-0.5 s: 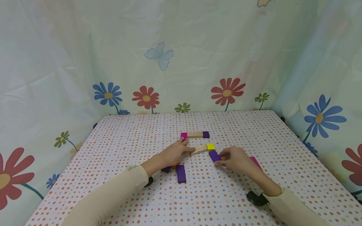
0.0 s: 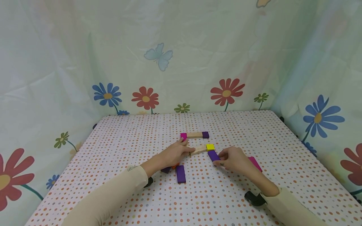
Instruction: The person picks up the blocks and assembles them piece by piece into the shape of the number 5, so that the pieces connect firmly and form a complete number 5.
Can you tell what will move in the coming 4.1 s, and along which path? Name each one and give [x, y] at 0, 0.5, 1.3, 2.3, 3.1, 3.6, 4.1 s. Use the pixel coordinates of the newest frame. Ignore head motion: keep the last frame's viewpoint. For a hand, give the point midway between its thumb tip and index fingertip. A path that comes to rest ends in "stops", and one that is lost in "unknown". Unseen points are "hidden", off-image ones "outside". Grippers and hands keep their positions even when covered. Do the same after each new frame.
long pink block: [255, 164] [255, 164] [255, 164] [243, 169] [233, 172] stops
right hand: [224, 160] [226, 159] [255, 155] [245, 165] [236, 165] [242, 170] [242, 173]

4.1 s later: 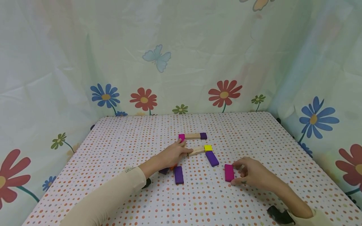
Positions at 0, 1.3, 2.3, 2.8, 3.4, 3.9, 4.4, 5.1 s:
long pink block: [229, 173] [219, 173] stops
right hand: [240, 174] [228, 176] [227, 177] [228, 165] [219, 151] [218, 154] stops

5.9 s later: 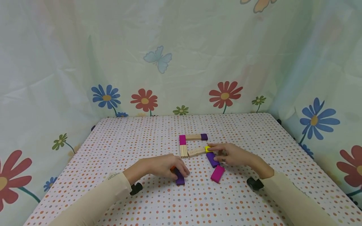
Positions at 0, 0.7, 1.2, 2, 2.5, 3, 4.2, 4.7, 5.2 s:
long purple block: [179, 177] [185, 179] [193, 180] [193, 182] [199, 183] [204, 185] stops
left hand: [190, 179] [196, 180] [204, 183] [197, 179] [203, 182] [208, 185] [212, 184] [208, 173] [191, 164]

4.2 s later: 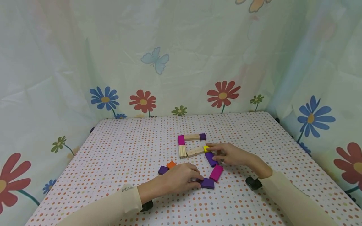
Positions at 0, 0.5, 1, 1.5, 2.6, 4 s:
small orange block: [171, 165] [171, 165] [171, 165] [171, 165] [181, 173] [185, 180]
left hand: [211, 184] [206, 173] [190, 164] [185, 168] [194, 178] [195, 182]

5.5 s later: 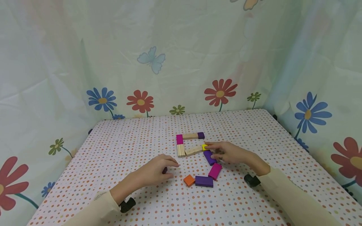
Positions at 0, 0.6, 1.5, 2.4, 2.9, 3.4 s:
small purple block: [164, 170] [162, 170] [172, 172] [182, 174] stops
left hand: [185, 172] [172, 171] [180, 170] [190, 174] [189, 173] [186, 169]

